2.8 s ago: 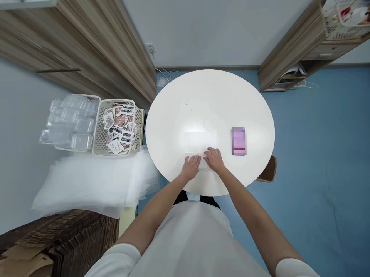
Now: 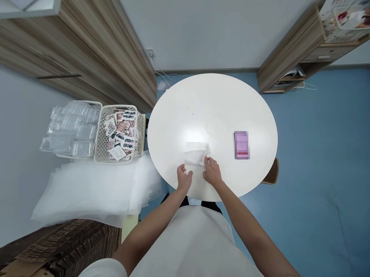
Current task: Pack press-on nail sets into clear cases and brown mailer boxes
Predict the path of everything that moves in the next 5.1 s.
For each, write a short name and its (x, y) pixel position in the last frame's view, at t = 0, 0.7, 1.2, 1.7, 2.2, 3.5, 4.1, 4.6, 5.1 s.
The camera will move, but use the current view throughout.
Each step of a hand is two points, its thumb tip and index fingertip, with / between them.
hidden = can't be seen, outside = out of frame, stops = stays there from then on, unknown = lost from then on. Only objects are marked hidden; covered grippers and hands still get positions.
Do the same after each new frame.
white foam-wrapped nail case: (197, 154) (200, 154) (203, 153) (202, 154) (201, 159) (202, 154) (197, 151) (184, 139) (183, 140)
left hand: (189, 170)/(184, 163) (199, 163)/(197, 160) (198, 169)/(205, 161) (200, 170)/(205, 158) (199, 171)/(202, 163) (197, 156)/(195, 154) (193, 158)/(191, 152) (180, 146)/(178, 141) (178, 146)/(173, 141)
right hand: (207, 172)/(205, 157) (207, 163)/(204, 159) (208, 167)/(204, 158) (209, 163)/(203, 159) (206, 172)/(203, 165) (208, 154)/(212, 150) (202, 157)/(203, 151) (190, 145)/(191, 139) (193, 146)/(196, 139)

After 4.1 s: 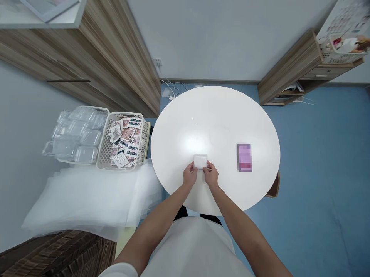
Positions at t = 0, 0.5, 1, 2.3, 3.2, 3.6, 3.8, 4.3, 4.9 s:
white foam-wrapped nail case: (200, 162) (188, 149) stops
brown cardboard mailer box: hidden hidden hidden outside outside outside (103, 243) (211, 187) (206, 171)
left hand: (196, 168)/(194, 162) (184, 156)/(181, 150) (182, 155)/(176, 150) outside outside outside (87, 271)/(89, 246) (190, 193)/(191, 180) (198, 196)/(204, 192)
right hand: (206, 168)/(207, 162) (194, 155)/(194, 149) (196, 157)/(200, 149) outside outside outside/(46, 272) (150, 250)/(149, 222) (238, 196)/(234, 178) (225, 182)/(226, 171)

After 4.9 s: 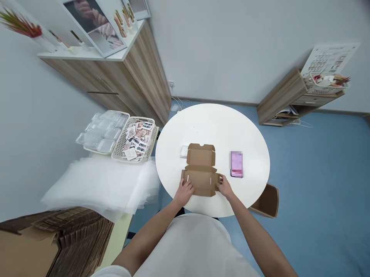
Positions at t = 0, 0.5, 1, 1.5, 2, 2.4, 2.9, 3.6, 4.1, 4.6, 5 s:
left hand: (191, 193)/(197, 191) (189, 193)/(193, 191) (191, 190)/(199, 173) (193, 196)/(193, 175) (183, 192)/(183, 177) (182, 187)/(177, 175) (184, 184)/(179, 177) (188, 183)/(185, 180) (186, 183)/(184, 183) (187, 185)/(184, 181) (193, 197)/(196, 174)
right hand: (217, 183)/(219, 174) (213, 162)/(212, 162) (212, 171)/(214, 165) (201, 195)/(198, 172) (199, 195)/(197, 174) stops

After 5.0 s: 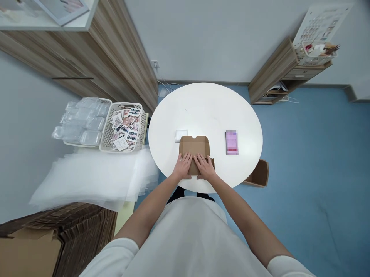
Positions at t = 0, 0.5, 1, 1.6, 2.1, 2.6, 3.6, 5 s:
white foam-wrapped nail case: (181, 135) (181, 135) (181, 135) (181, 135) (181, 135) (181, 135) (181, 135) (175, 145)
brown cardboard mailer box: (194, 156) (194, 157) (194, 156) (193, 155) (194, 155) (193, 154) (203, 145) (203, 144)
left hand: (192, 178)/(193, 157) (192, 176)/(193, 156) (192, 176)/(193, 156) (192, 176)/(193, 156) (192, 176)/(193, 156) (192, 176)/(193, 155) (195, 163)/(192, 154) (169, 149)/(170, 144)
right hand: (198, 178)/(194, 157) (213, 174)/(211, 162) (212, 168)/(214, 157) (206, 165)/(207, 159) (206, 166)/(207, 165) (206, 168)/(207, 164) (211, 165)/(211, 159) (177, 156)/(178, 147)

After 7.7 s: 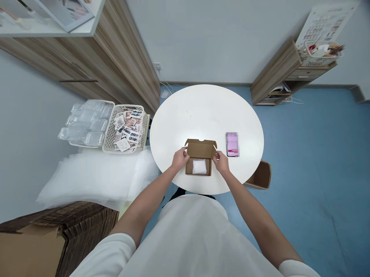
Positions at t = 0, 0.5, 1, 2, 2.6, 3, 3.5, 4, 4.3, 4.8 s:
brown cardboard mailer box: (199, 158) (199, 166) (199, 167) (206, 159) (208, 159) (209, 160) (208, 166) (217, 165) (216, 167) (205, 168)
left hand: (186, 156)/(189, 148) (185, 169)/(190, 158) (186, 170)/(186, 160) (192, 162)/(192, 149) (193, 158)/(187, 148) (193, 160)/(190, 151) (192, 167)/(187, 153) (197, 166)/(199, 156) (198, 171)/(198, 165) (188, 161)/(191, 159)
right hand: (215, 157)/(214, 153) (213, 169)/(210, 159) (213, 173)/(214, 163) (218, 169)/(220, 152) (223, 162)/(231, 151) (227, 165)/(230, 155) (232, 166)/(232, 156) (233, 172)/(230, 157) (232, 171)/(228, 165) (226, 183)/(219, 182)

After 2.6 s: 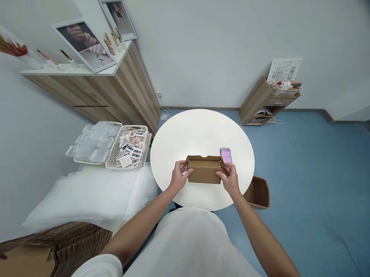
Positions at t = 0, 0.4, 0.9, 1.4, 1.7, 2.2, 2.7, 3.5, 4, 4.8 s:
brown cardboard mailer box: (205, 169) (206, 169) (205, 174) (211, 172) (211, 175) (202, 176) (229, 175) (306, 197) (296, 192) hidden
left hand: (192, 170)/(186, 161) (192, 171)/(189, 163) (191, 176)/(187, 164) (196, 175)/(197, 166) (196, 180)/(196, 174) (188, 172)/(190, 171) (216, 181)/(211, 168) (303, 205)/(296, 192) (264, 189)/(255, 182) (155, 183)/(153, 179)
right hand: (218, 172)/(224, 163) (221, 174)/(223, 166) (225, 173)/(225, 165) (227, 179)/(223, 166) (226, 180)/(222, 174) (222, 191)/(215, 189) (247, 184)/(245, 181) (310, 213)/(310, 208) (289, 191)/(282, 184) (175, 182)/(172, 178)

